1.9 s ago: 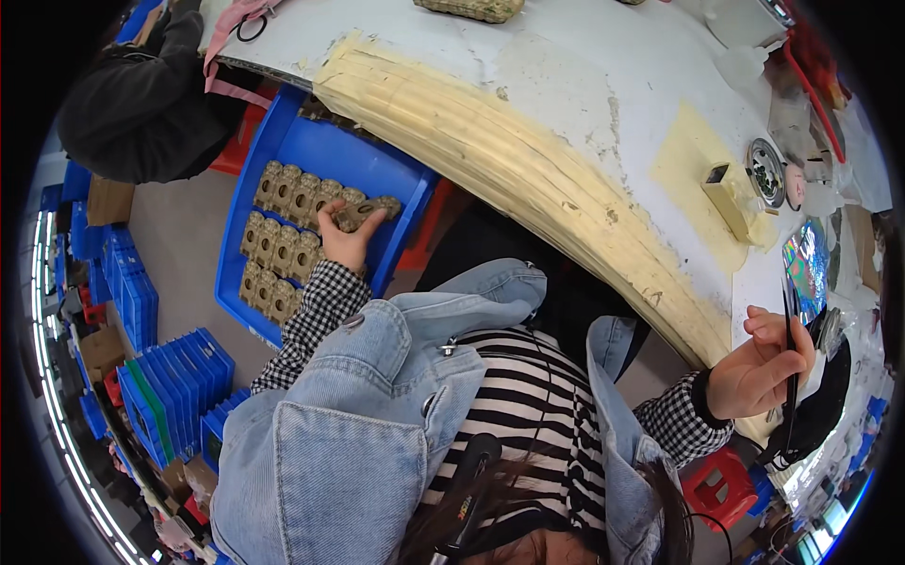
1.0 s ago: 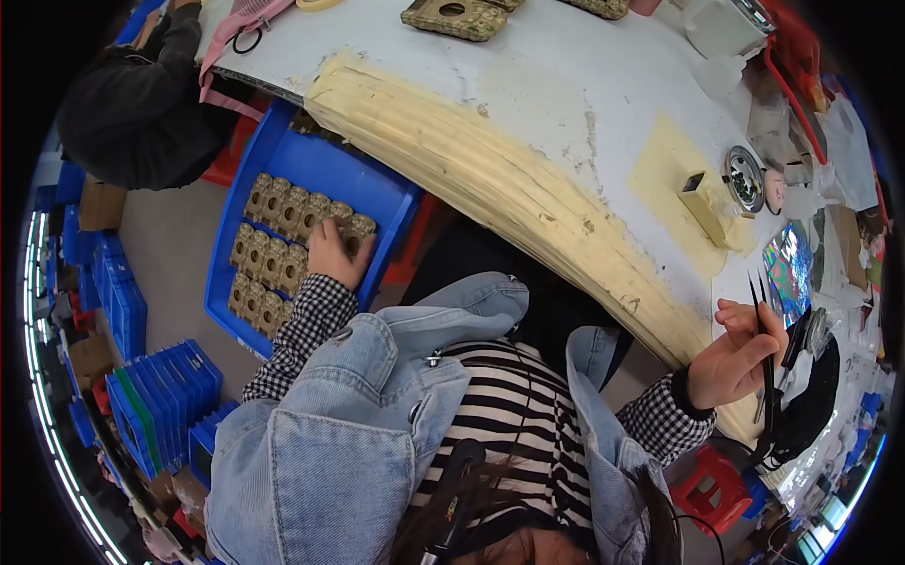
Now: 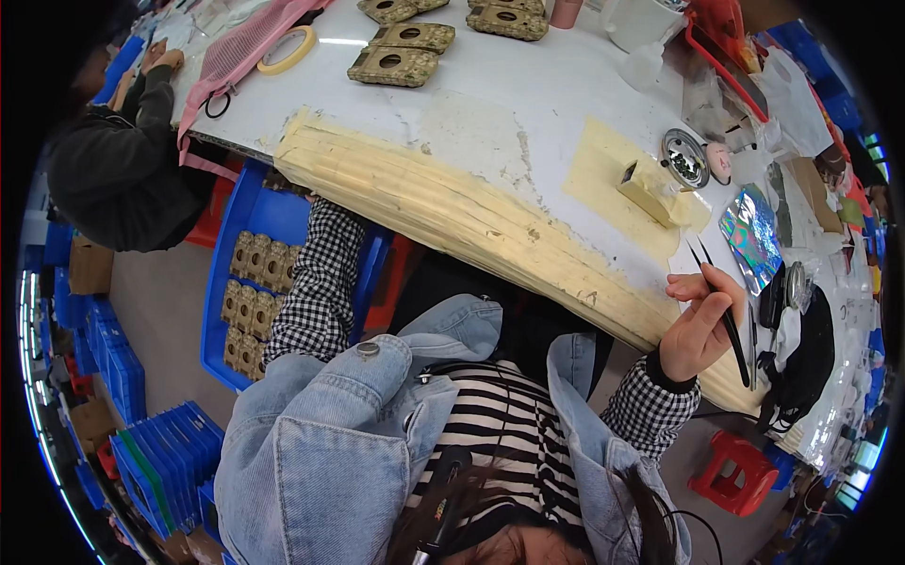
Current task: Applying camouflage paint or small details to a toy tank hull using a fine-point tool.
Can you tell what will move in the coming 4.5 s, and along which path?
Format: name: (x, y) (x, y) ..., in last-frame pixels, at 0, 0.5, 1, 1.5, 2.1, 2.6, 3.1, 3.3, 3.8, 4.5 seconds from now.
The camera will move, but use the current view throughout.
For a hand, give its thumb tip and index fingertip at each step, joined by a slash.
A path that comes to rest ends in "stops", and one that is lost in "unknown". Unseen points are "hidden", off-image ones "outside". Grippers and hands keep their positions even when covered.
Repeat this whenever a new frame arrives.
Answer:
bunch of three camouflage tank hulls: hidden (268, 219) (372, 163) (510, 91) (509, 82) stops
pair of camouflage tank hulls: hidden hidden hidden hidden hidden hidden hidden hidden (239, 226) (308, 88)
left hand: (360, 189)/(342, 174) (274, 225)/(255, 237) (339, 188)/(335, 148) (477, 95)/(494, 67) (197, 153)/(197, 159) (322, 165)/(312, 139) (312, 170)/(296, 151) (312, 175)/(292, 162) (239, 232)/(227, 243) (302, 87)/(276, 88)

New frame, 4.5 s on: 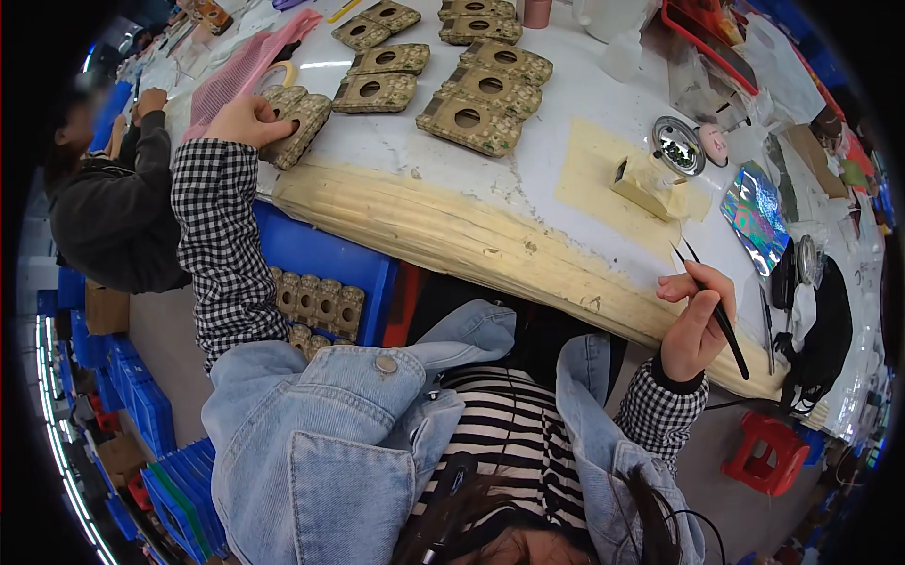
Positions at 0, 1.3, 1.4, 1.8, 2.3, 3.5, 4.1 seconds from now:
black tweezers: (717, 309) (698, 328) (678, 335) (698, 325) (732, 316) (718, 235) (709, 225)
camouflage toy tank hull: hidden (532, 262) (578, 294) (621, 285) (586, 211) (564, 196) (582, 215)
left hand: (287, 125)/(262, 128) (507, 301)/(532, 213) (551, 330)/(594, 246) (584, 335)/(591, 188) (528, 166)/(613, 172) (513, 159)/(604, 176) (535, 175)/(618, 200)
right hand: (712, 290)/(690, 265) (666, 347)/(671, 316) (601, 368)/(659, 327) (608, 340)/(678, 318) (709, 281)/(716, 284) (694, 193)/(705, 181) (687, 188)/(695, 186)

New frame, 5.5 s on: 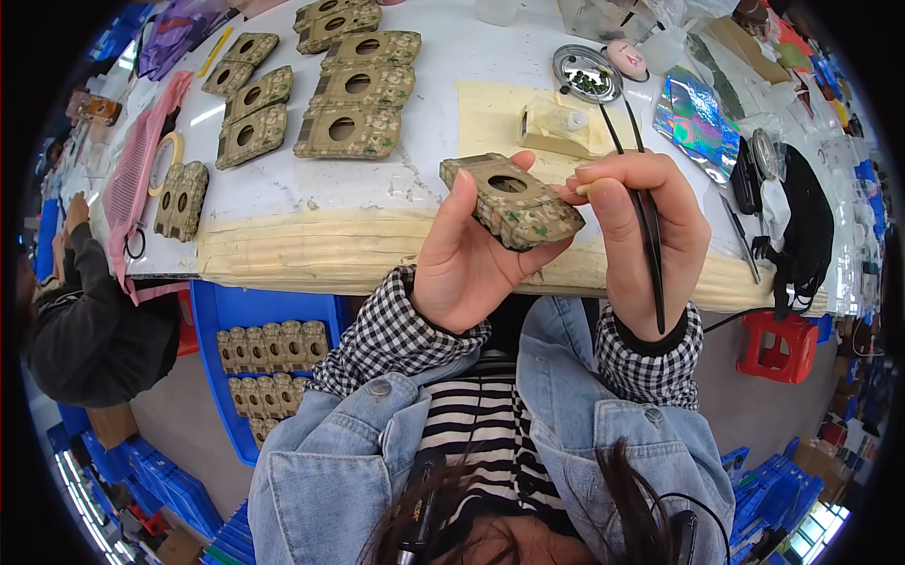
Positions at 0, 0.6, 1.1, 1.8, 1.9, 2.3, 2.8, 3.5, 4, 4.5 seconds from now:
black tweezers: (645, 219) (686, 189) (644, 159) (747, 236) (747, 237) (744, 234) stops
camouflage toy tank hull: hidden (510, 200) (501, 205) (554, 236) (558, 236) (552, 231) (551, 232) (554, 232) (553, 232) hidden
thin glue applicator stick: (577, 191) (629, 135) (568, 101) stops
right hand: (596, 188)/(589, 172) (646, 133)/(644, 126) (608, 124)/(624, 107) (725, 222)/(718, 210) (728, 222)/(719, 211) (729, 220)/(713, 213) stops

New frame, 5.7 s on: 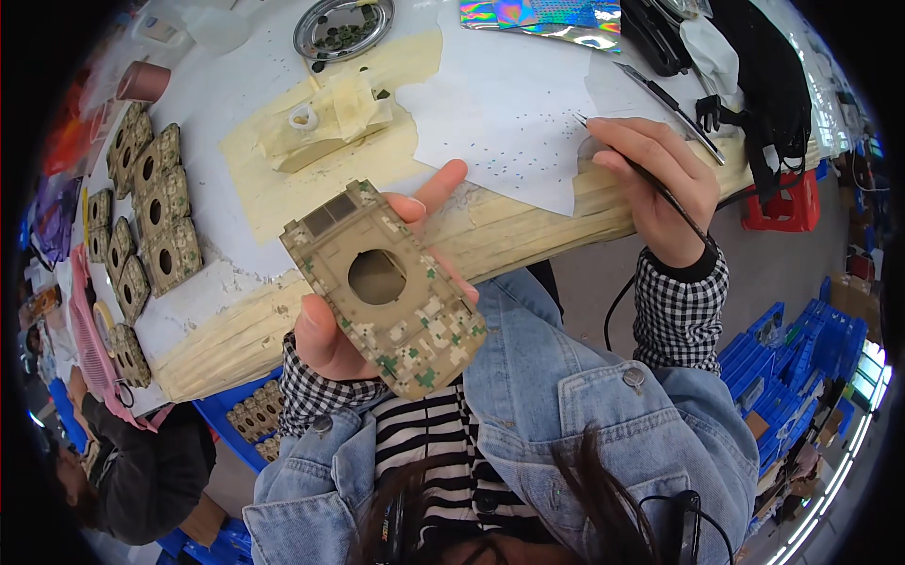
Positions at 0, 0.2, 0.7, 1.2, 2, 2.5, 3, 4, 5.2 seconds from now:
black tweezers: (648, 177) (644, 174) (652, 175) (653, 173) (665, 177) (574, 265) (572, 267) (609, 118) (599, 120)
camouflage toy tank hull: (385, 288) (383, 286) (383, 285) (381, 285) (386, 283) (389, 290) (391, 295) (412, 322) (416, 328)
left hand: (272, 302)/(410, 184) (271, 297)/(405, 176) (268, 297)/(411, 174) (273, 294)/(408, 175) (284, 281)/(412, 167) (292, 287)/(418, 166) (303, 304)/(428, 169) (346, 352)/(466, 197) (351, 362)/(465, 192)
right hand: (599, 159)/(604, 125) (597, 158)/(600, 124) (598, 154)/(601, 124) (600, 149)/(602, 125) (612, 153)/(615, 123) (504, 245)/(498, 188) (502, 244)/(494, 192) (595, 102)/(542, 147) (579, 113)/(527, 155)

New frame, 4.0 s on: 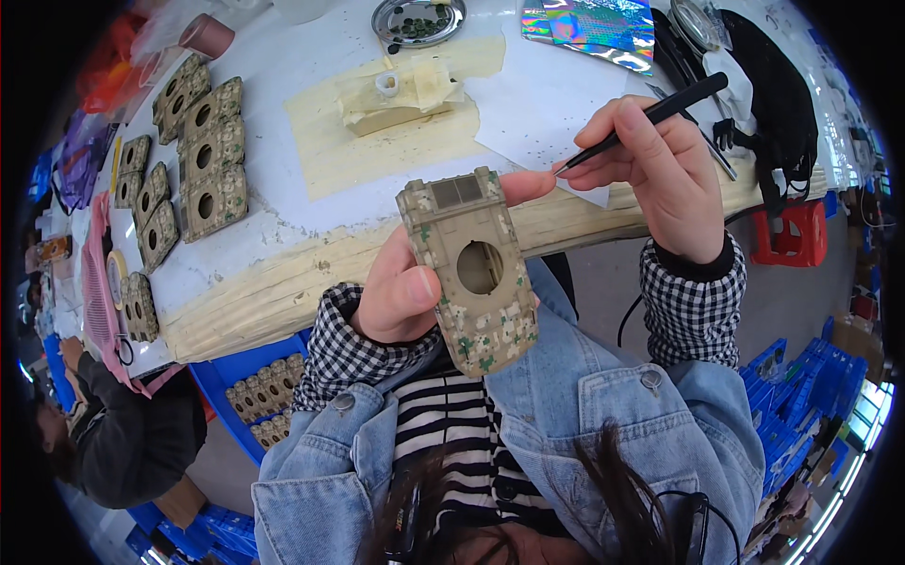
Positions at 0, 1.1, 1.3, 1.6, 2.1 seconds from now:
black tweezers: (643, 120) (636, 121) (635, 120) (634, 120) (665, 146)
camouflage toy tank hull: (470, 270) (472, 276) (472, 277) (471, 274) (453, 230)
left hand: (419, 273)/(520, 176) (425, 280)/(518, 172) (422, 284)/(518, 172) (419, 282)/(518, 172) (361, 197)/(474, 142)
right hand: (634, 105)/(587, 140) (622, 112)/(575, 145) (622, 112)/(575, 145) (621, 111)/(575, 145) (672, 131)/(592, 142)

